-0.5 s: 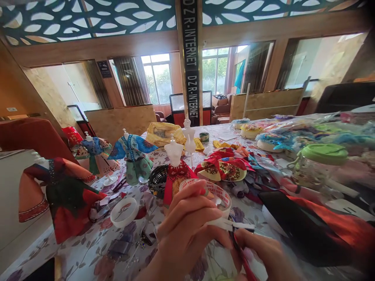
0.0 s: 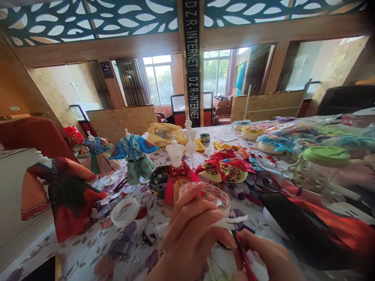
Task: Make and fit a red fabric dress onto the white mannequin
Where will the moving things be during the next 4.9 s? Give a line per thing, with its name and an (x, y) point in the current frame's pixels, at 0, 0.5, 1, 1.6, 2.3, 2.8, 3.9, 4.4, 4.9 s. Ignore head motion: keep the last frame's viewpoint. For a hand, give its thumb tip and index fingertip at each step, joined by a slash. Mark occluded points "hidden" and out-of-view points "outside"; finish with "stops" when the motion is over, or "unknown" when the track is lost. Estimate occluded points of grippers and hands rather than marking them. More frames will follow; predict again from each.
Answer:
red-handled scissors: hidden (244, 249) (274, 222) (272, 220) (277, 224) hidden (283, 228) (287, 232) (293, 223)
white tape roll with red-printed core: (210, 200) (206, 201) (215, 200) (211, 200) (208, 201) (211, 201) (212, 214) (215, 213) (203, 206)
small strip of white tape: (237, 219) (234, 214) (238, 217) (232, 214) (235, 214) (235, 217) (240, 224) (240, 225) (248, 206)
left hand: (224, 228)/(222, 215) (215, 218)/(215, 210) (239, 225)/(233, 211) (220, 210)/(225, 206) (219, 212)/(213, 208) (224, 214)/(210, 208) (225, 227)/(209, 212) (228, 227)/(207, 212) (214, 209)/(201, 201)

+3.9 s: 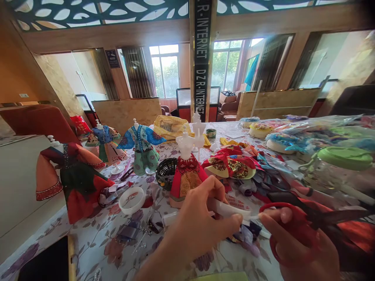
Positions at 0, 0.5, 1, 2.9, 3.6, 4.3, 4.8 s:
red-handled scissors: (302, 225) (307, 229) (311, 221) hidden hidden (247, 225) (247, 225)
white tape roll with red-printed core: (229, 206) (231, 205) (216, 198) (98, 219) (101, 225) (96, 230) (96, 230)
small strip of white tape: (253, 218) (254, 219) (259, 201) hidden hidden hidden outside
left hand: (238, 219)/(222, 204) (241, 220)/(220, 204) (225, 202)/(211, 193) (103, 225)/(106, 226) (107, 231)/(107, 236) (110, 233)/(111, 231) outside
right hand: (257, 218)/(278, 221) (268, 219)/(286, 226) (272, 210)/(287, 214) unknown

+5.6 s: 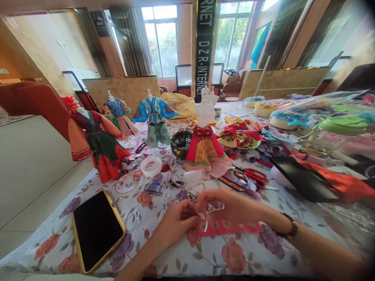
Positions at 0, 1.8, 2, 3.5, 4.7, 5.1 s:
left hand: (202, 218)/(199, 216) (202, 226)/(196, 210) (202, 226)/(202, 220) (203, 218)/(201, 202) (204, 219)/(199, 206) (201, 218)/(193, 208)
right hand: (207, 219)/(200, 213) (201, 218)/(198, 214) (201, 217)/(200, 215) (222, 196)/(219, 197) (204, 209)/(199, 202) (202, 211)/(193, 204)

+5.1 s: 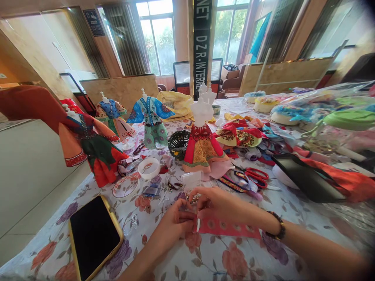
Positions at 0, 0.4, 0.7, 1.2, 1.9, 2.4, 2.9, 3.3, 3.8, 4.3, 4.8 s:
pink patterned fabric strip with green edge: (226, 226) (226, 226) (226, 227) (225, 228) (212, 225) (213, 224) (212, 224) (210, 225) (211, 224) (219, 219) (219, 217)
small strip of white tape: (198, 225) (197, 225) (198, 225) (198, 223) (197, 221) (197, 219) (197, 218) (197, 220) (199, 217) (200, 208) (199, 205)
left hand: (200, 223)/(191, 212) (197, 224)/(193, 211) (197, 224)/(194, 213) (201, 233)/(194, 211) (203, 229)/(188, 216) (203, 228)/(187, 215) (203, 228)/(189, 216) (203, 228)/(190, 217) (205, 223)/(192, 216) (202, 216)/(188, 213) (200, 210)/(186, 210)

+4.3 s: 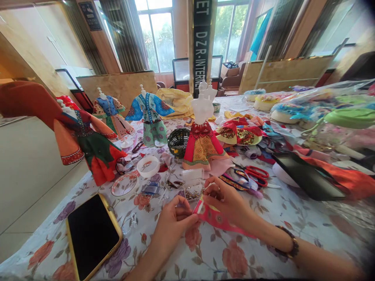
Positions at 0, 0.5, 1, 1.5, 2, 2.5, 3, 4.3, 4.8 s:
white tape roll with red-printed core: (124, 184) (124, 184) (124, 184) (124, 184) (124, 184) (124, 184) (124, 184) (184, 195) (197, 212)
pink patterned fabric strip with green edge: (220, 218) (219, 216) (217, 216) (210, 217) (213, 221) (225, 222) (222, 230) (231, 242) (231, 242)
small strip of white tape: (200, 207) (199, 203) (199, 205) (201, 210) (202, 215) (207, 214) (209, 222) hidden hidden
left hand: (202, 214)/(187, 211) (200, 209)/(186, 209) (200, 209)/(187, 210) (201, 212)/(188, 212) (202, 216)/(189, 214) (205, 218)/(193, 215) (209, 221)/(204, 214) (182, 206)/(177, 215) (210, 231)/(204, 231)
right hand: (204, 197)/(206, 192) (206, 192)/(206, 189) (208, 194)/(205, 197) (208, 211)/(206, 214) (209, 210)/(202, 208) (209, 204)/(211, 209) (211, 210)/(210, 206) (217, 192)/(212, 189) (214, 215)/(215, 216)

